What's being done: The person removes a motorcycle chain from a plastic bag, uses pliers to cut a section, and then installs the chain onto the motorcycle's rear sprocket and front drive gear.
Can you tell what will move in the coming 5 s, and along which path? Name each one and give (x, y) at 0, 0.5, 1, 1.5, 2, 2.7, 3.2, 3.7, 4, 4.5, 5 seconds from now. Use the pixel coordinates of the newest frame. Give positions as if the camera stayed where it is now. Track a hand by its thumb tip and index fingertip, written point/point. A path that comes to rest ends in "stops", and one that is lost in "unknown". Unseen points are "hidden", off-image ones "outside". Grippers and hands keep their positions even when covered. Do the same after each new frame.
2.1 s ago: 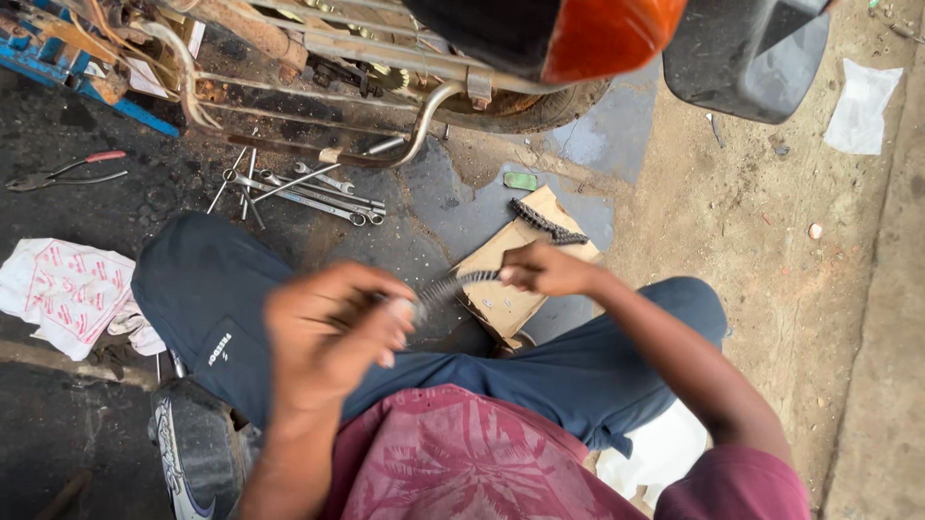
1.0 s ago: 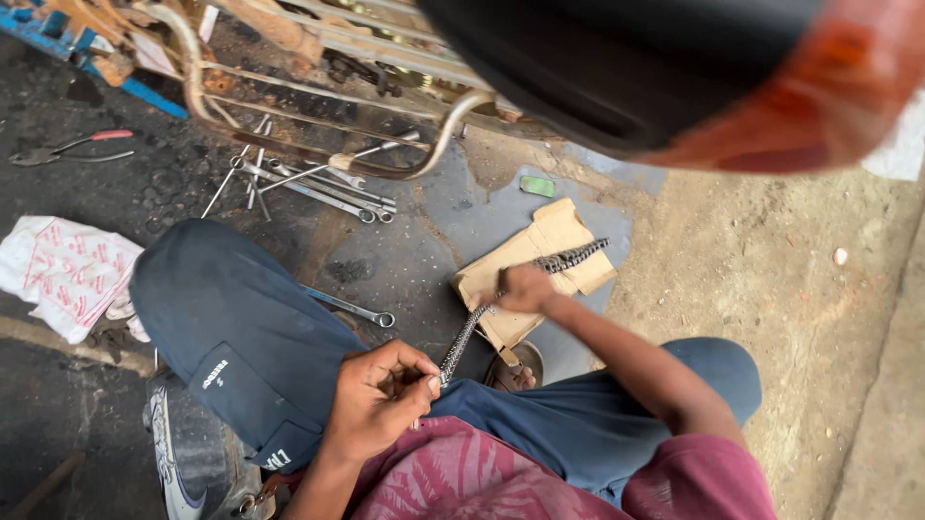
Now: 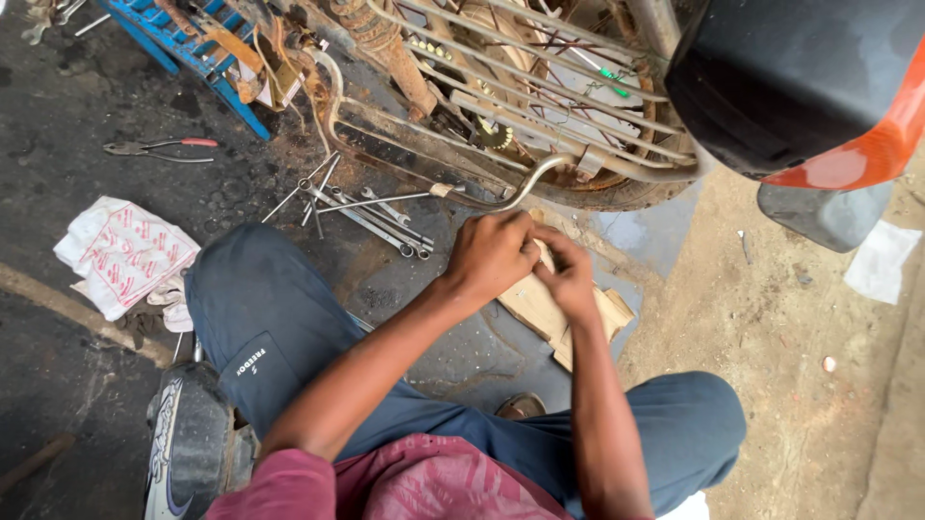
black motorcycle chain: (538, 248) (532, 240) (505, 85) (503, 198) (464, 130) (458, 70) (452, 64) (448, 62) (506, 194) (511, 178) (512, 183)
flat cardboard box: (564, 309) (564, 309) (564, 309) (564, 309) (564, 309) (564, 309) (564, 309) (564, 309) (564, 309) (542, 296) (527, 282)
left hand: (530, 238)/(525, 232) (345, 131)/(357, 140) outside/(419, 10) outside/(452, 7) outside (446, 21)/(456, 29) outside/(433, 13) outside/(414, 6) outside (350, 17)/outside (332, 5)/outside
right hand: (529, 259)/(527, 229) (543, 151)/(543, 153) (510, 98)/(517, 75) (474, 86)/(479, 63) (471, 75)/(483, 52) (460, 101)/(478, 63) (478, 102)/(489, 89) (490, 161)/(522, 137) (548, 264)/(560, 267) (535, 314)/(534, 326) (547, 305)/(564, 293)

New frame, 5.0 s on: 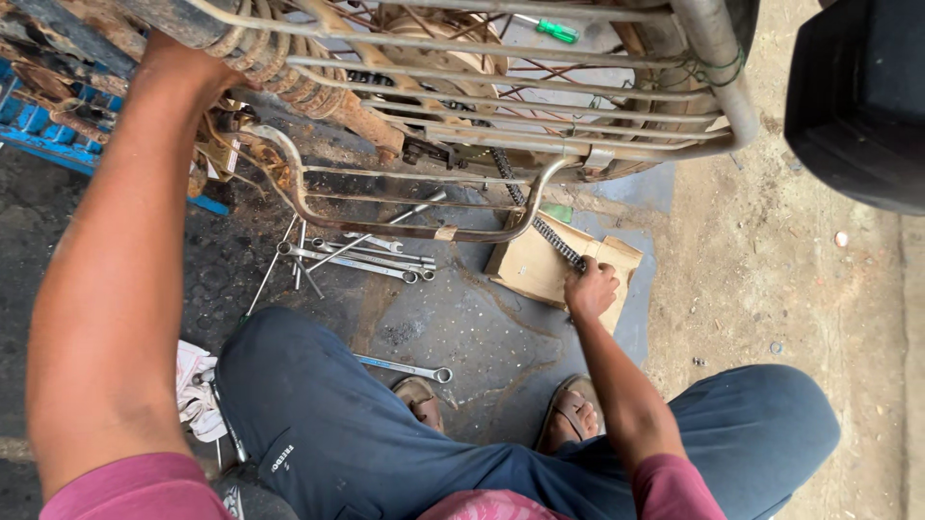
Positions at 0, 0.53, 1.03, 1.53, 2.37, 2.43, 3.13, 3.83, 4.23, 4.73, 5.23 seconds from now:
black motorcycle chain: (507, 173) (502, 167) (506, 168) (503, 149) (448, 225) (493, 242) (330, 14) (318, 13) (326, 31) (269, 38) (280, 47)
left hand: (268, 55)/(235, 11) (224, 51)/(203, 20) (183, 68)/(176, 46) unknown
right hand: (572, 276)/(584, 259) (601, 251)/(605, 239) (653, 233)/(656, 218) (573, 260)/(574, 250) (144, 12)/outside outside outside outside (204, 40)/outside (308, 332)/(293, 321) (442, 291)/(443, 288)

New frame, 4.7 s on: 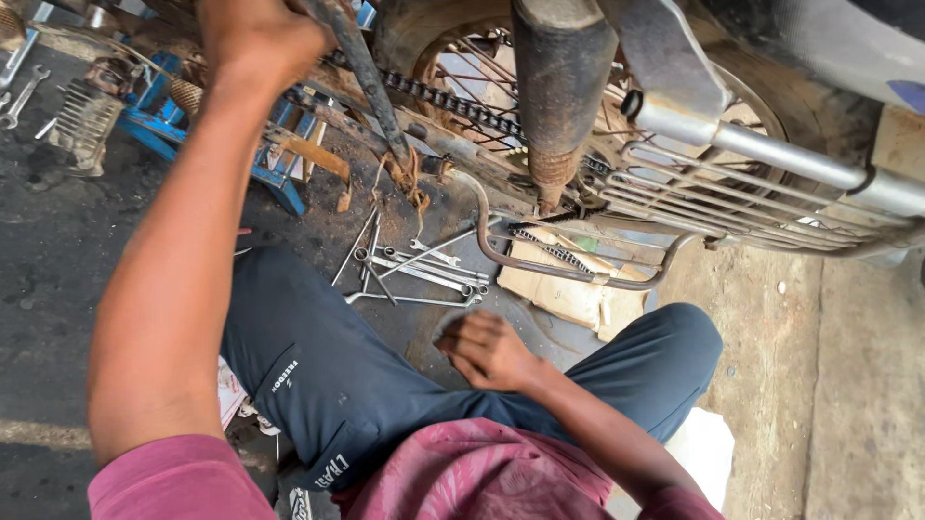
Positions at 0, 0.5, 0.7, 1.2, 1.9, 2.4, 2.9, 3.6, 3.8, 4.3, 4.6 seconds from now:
black motorcycle chain: (455, 105) (445, 106) (437, 102) (437, 92) (374, 59) (383, 60) (377, 50) (366, 60) (435, 103) (359, 57) (367, 57)
left hand: (315, 22)/(300, 8) (256, 35)/(238, 29) (229, 18)/(211, 16) outside outside outside (222, 8)/(223, 16) (233, 15)/(236, 22) (234, 17)/(249, 35) (228, 13)/outside (222, 15)/outside
right hand: (454, 351)/(446, 342) (514, 315)/(512, 312) (500, 316)/(498, 313) (273, 80)/(260, 54) outside outside (290, 176)/(289, 174) (419, 223)/(413, 215) (461, 295)/(453, 290) (273, 77)/(253, 67) (259, 38)/(239, 53)

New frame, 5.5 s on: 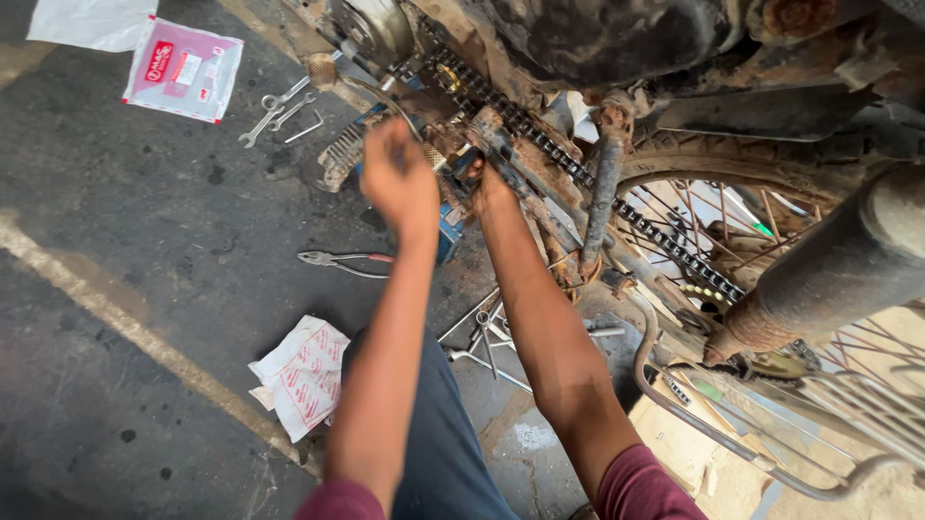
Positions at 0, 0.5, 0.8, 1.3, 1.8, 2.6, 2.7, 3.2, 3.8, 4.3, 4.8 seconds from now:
black motorcycle chain: (575, 169) (578, 176) (578, 180) (620, 221) (618, 223) (621, 240) (621, 245) (595, 230) (565, 258) (576, 267) (593, 295)
left hand: (414, 142)/(410, 125) (446, 215)/(446, 206) (481, 181)/(480, 166) (512, 177)/(513, 169) (535, 200)/(527, 189) (551, 218)/(552, 214) (547, 230)/(548, 227) (591, 334)/(592, 337) (594, 283)/(600, 300) (612, 297)/(612, 305) (611, 307)/(611, 313)
right hand: (484, 124)/(468, 133) (493, 146)/(487, 157) (496, 173)/(495, 172) (516, 269)/(509, 273) (579, 277)/(575, 269) (584, 244)/(579, 234) (584, 246)/(579, 236) (593, 263)/(594, 252) (612, 293)/(619, 285) (595, 371)/(590, 370) (611, 388)/(605, 388)

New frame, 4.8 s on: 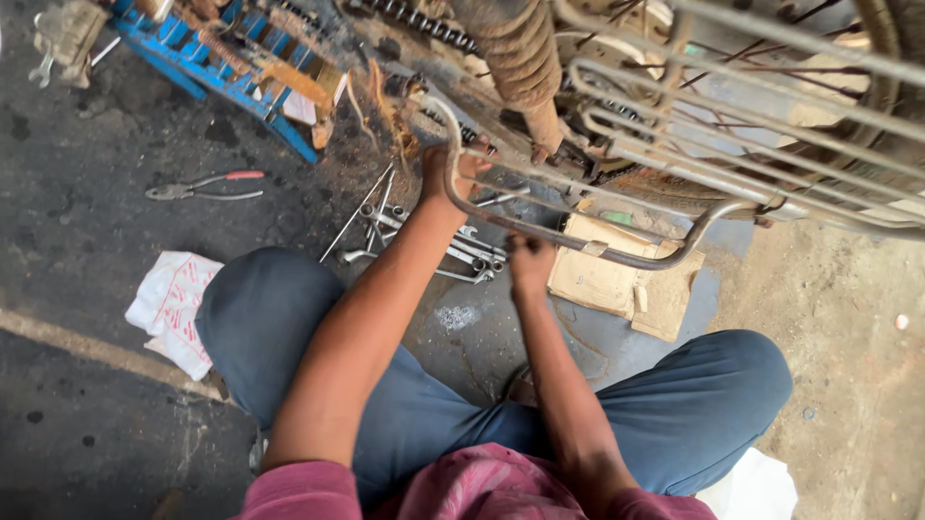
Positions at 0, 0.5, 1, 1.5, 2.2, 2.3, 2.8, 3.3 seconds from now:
black motorcycle chain: (455, 130) (432, 116) (434, 115) (429, 68) (461, 90) (453, 102) (434, 104) (462, 140)
long steel ring spanner: (445, 273) (445, 273) (445, 273) (471, 264) (511, 250) (540, 263) (614, 225) (562, 240)
left hand: (477, 137)/(481, 146) (480, 141)/(480, 140) (477, 138)/(481, 147) (502, 92)/(519, 101) (493, 103)/(498, 95) (481, 115)/(490, 113) (468, 136)/(474, 135) (453, 142)/(464, 141)
right hand: (516, 234)/(511, 235) (457, 260)/(458, 248) (428, 263)/(435, 250) (446, 302)/(435, 277) (506, 289)/(497, 297) (525, 291)/(511, 303) (588, 239)/(570, 240) (549, 250)/(542, 251)

